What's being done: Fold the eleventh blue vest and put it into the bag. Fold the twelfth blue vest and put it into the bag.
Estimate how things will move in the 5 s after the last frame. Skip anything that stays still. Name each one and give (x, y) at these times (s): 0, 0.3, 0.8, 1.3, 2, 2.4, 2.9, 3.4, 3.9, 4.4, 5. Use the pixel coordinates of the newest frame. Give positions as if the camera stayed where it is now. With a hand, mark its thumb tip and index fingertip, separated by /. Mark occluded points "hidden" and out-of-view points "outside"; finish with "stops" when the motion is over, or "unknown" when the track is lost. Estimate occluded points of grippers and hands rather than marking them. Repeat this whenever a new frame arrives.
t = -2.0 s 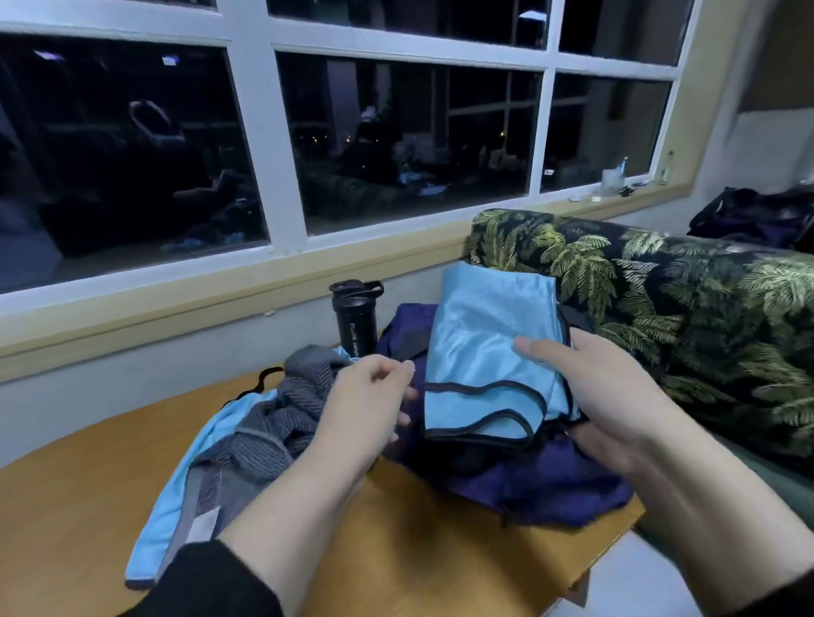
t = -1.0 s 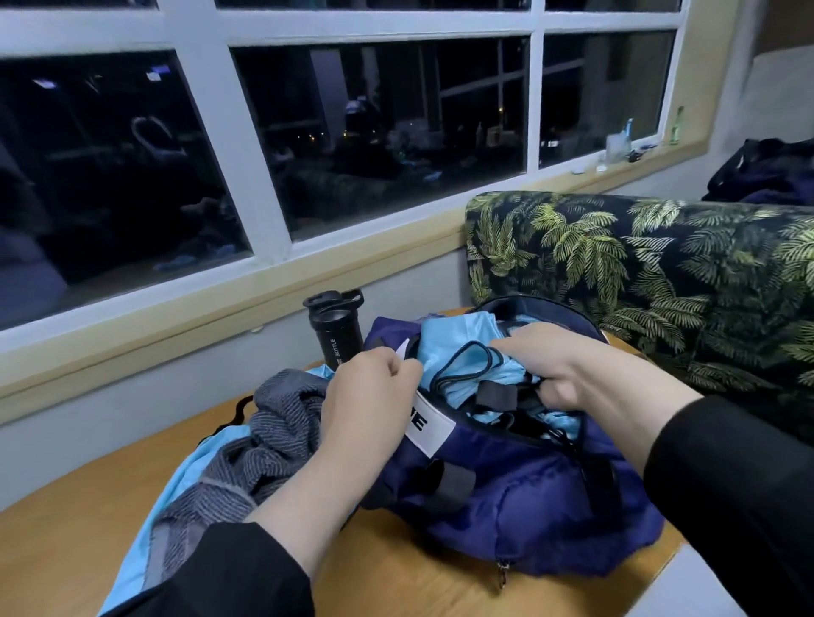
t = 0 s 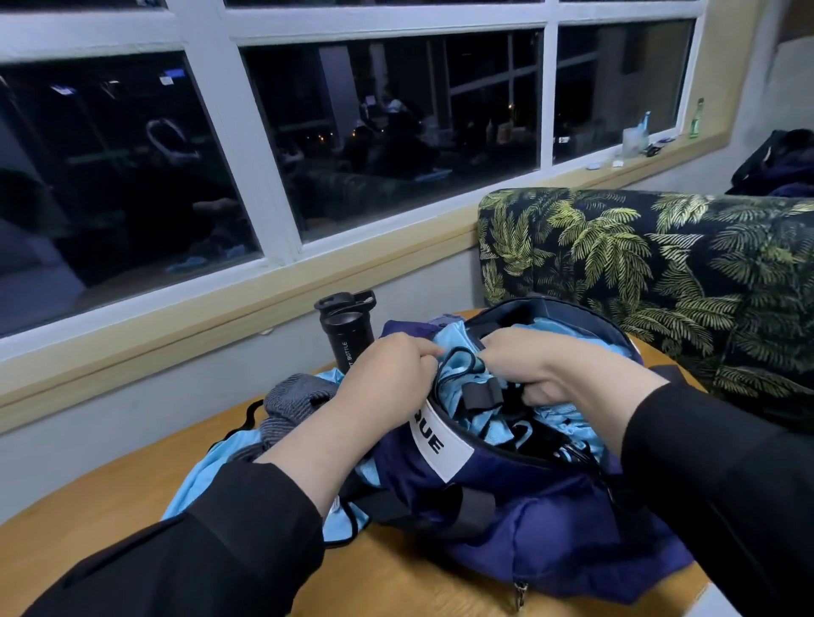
light blue vest with black trim: (460, 369) (465, 371) (466, 406) (480, 400) hidden hidden hidden hidden hidden hidden hidden
light blue vest with black trim: (210, 471) (210, 471) (210, 471) (210, 471) (210, 471) (163, 495) (72, 546) (53, 560) (68, 556) (53, 543) (83, 539)
purple duffel bag: (528, 477) (534, 478) (533, 474) (532, 478) (472, 380) stops
gray striped towel: (290, 407) (290, 407) (290, 407) (290, 407) (290, 407) (290, 407) (220, 480) (211, 479) (213, 475) (171, 479) (168, 487)
left hand: (422, 352)/(447, 344) (475, 380)/(438, 381) (462, 396)/(432, 346) (471, 365)/(438, 333) (122, 586)/(127, 562) (114, 537)/(116, 546) outside outside (55, 539)/(48, 512) (22, 539)/(40, 508) (101, 535)/(90, 506)
right hand: (462, 380)/(463, 387) (468, 378)/(490, 328) (459, 402)/(422, 375) (459, 327)/(458, 340) (101, 561)/(99, 531) (129, 547)/(151, 487) (153, 529)/(177, 488) (145, 553)/(168, 483) (149, 538)/(180, 477) (127, 511)/(154, 467) (106, 583)/(131, 506)

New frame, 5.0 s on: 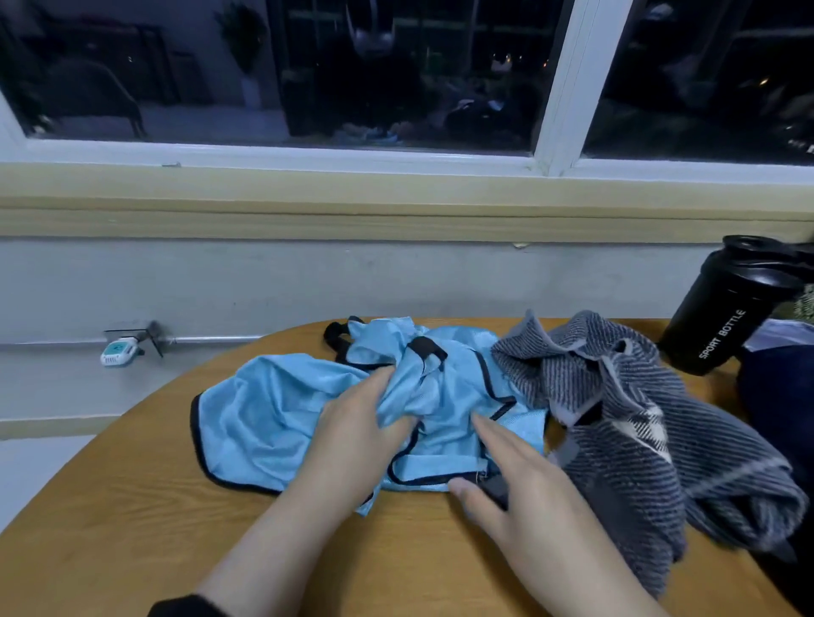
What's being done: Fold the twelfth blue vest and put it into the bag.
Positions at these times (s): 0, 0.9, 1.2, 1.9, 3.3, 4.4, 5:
light blue vest with black trim: (394, 401) (280, 609) outside outside hidden (334, 444) hidden
gray striped towel: (642, 433) outside stops
left hand: (418, 408)/(404, 367) outside unknown
right hand: (445, 478)/(465, 396) (378, 190)/(389, 197) unknown

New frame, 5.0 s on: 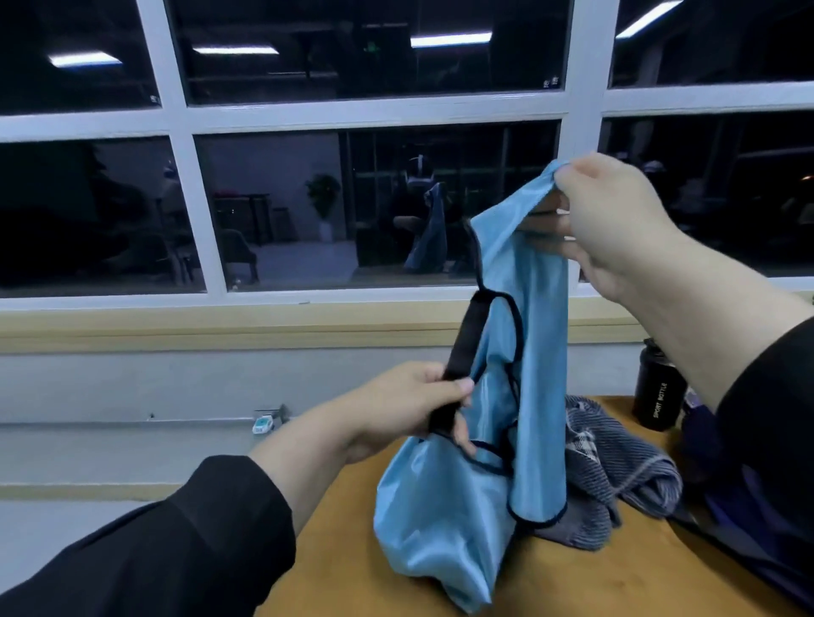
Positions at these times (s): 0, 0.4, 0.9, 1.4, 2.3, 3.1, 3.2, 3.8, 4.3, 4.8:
light blue vest with black trim: (496, 420) (488, 388) (418, 436) (444, 350) (430, 372) (392, 393) (388, 398) (442, 432) (458, 479) (462, 443)
left hand: (472, 386)/(467, 407) (401, 276)/(378, 306) (383, 212)/(410, 220) (409, 299)/(409, 302) (440, 205)/(449, 193) (375, 204)/(383, 186) (360, 221)/(373, 201) (316, 241)/(337, 240) (305, 274)/(284, 264) (245, 246)/(274, 203)
right hand: (562, 180)/(538, 181) (585, 185)/(572, 188) (421, 344)/(410, 349) (567, 169)/(550, 175) (393, 403)/(422, 385) (448, 465)/(444, 469) (471, 421)/(466, 447) (594, 203)/(552, 245) (596, 267)/(586, 245) (634, 231)/(595, 223)

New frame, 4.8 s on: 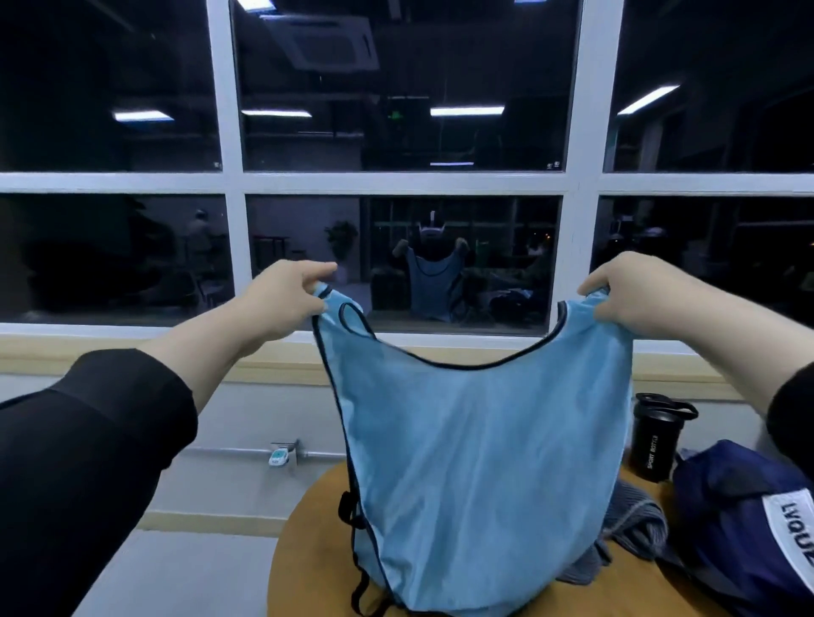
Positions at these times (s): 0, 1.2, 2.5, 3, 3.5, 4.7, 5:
light blue vest with black trim: (473, 464) (452, 395) (467, 415) (464, 420) (457, 434) (451, 429) (458, 427)
left hand: (317, 303)/(338, 271) (308, 195)/(322, 202) (468, 286)/(457, 300) (452, 272)/(468, 289) (488, 320)/(482, 324) (411, 276)/(425, 281) (405, 275)/(420, 286)
right hand: (606, 306)/(579, 298) (548, 197)/(557, 211) (469, 259)/(480, 288) (478, 282)/(473, 288) (494, 311)/(476, 287) (522, 296)/(524, 315) (527, 277)/(559, 290)

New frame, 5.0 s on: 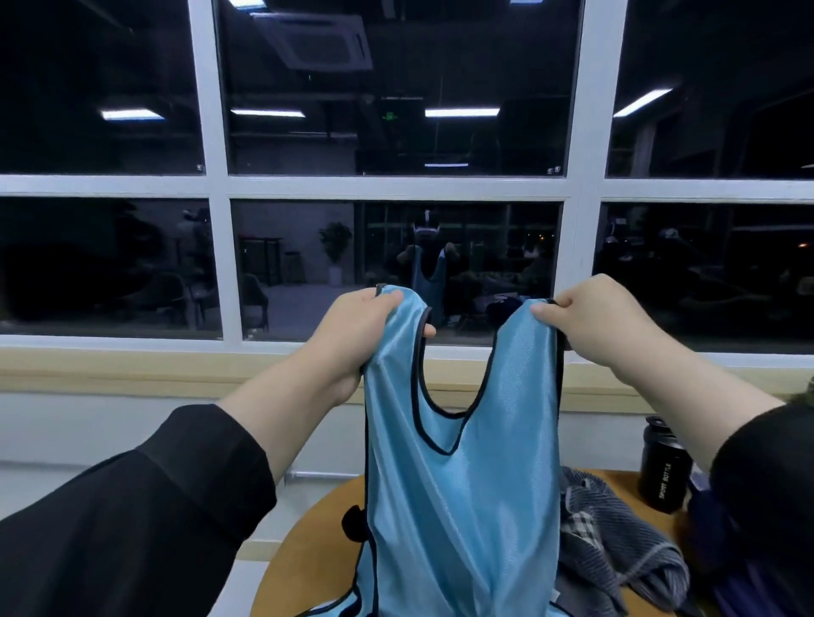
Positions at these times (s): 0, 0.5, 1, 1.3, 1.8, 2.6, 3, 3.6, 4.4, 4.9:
light blue vest with black trim: (460, 483) (460, 433) (462, 398) (442, 397) (460, 397) (446, 344) (471, 525) outside (432, 580) (432, 580)
left hand: (398, 303)/(416, 315) (336, 217)/(337, 221) (316, 172)/(323, 176) (301, 159)/(295, 181) (309, 193)/(299, 195) (312, 167)/(320, 168) (304, 419)/(323, 420) (333, 526)/(342, 534) outside/(356, 580) outside/(323, 596)
right hand: (538, 303)/(576, 321) (590, 208)/(585, 208) (591, 170)/(597, 140) (596, 180)/(595, 174) (618, 153)/(613, 156) (615, 161)/(601, 159) (656, 448)/(639, 454) (586, 540)/(575, 557) (449, 613)/(447, 578) outside/(447, 599)

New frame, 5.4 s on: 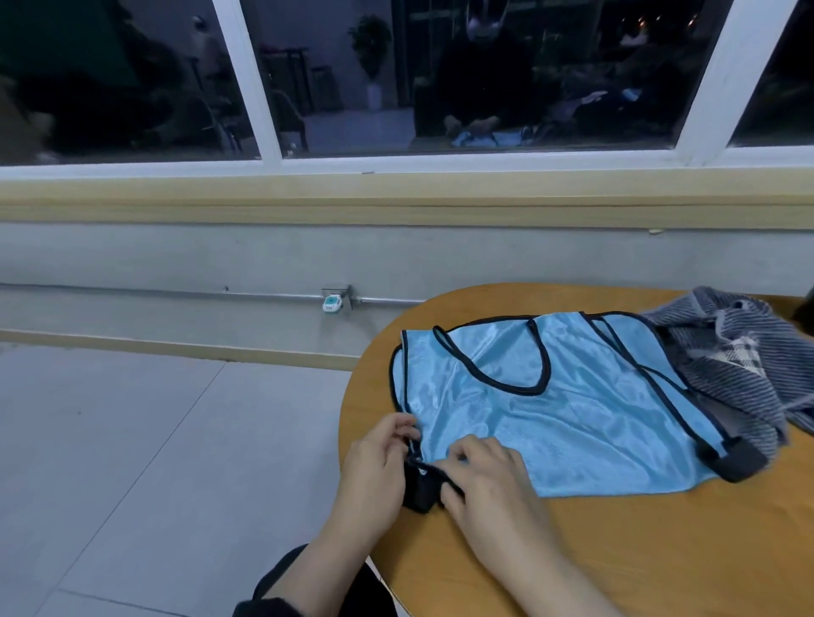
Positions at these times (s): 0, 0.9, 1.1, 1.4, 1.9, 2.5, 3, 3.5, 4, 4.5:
light blue vest with black trim: (541, 407) (561, 407) (539, 411) (499, 424) (575, 436) (559, 435) (586, 429) (565, 446) (570, 430) (582, 437)
left hand: (390, 442)/(421, 426) (405, 385)/(424, 370) (385, 376)/(406, 376) (353, 346)/(369, 340) (550, 300)/(569, 280) (475, 376)/(468, 387) (602, 299)/(612, 289) (541, 383)/(532, 364) (548, 386)/(539, 359) (551, 394)/(539, 369)
right hand: (441, 485)/(430, 478) (478, 448)/(467, 455) (460, 454)/(455, 468) (425, 444)/(419, 467) (692, 484)/(670, 476) (597, 448)/(602, 458) (670, 428)/(675, 369) (559, 363)/(582, 367) (609, 326)/(607, 331) (639, 355)/(633, 344)

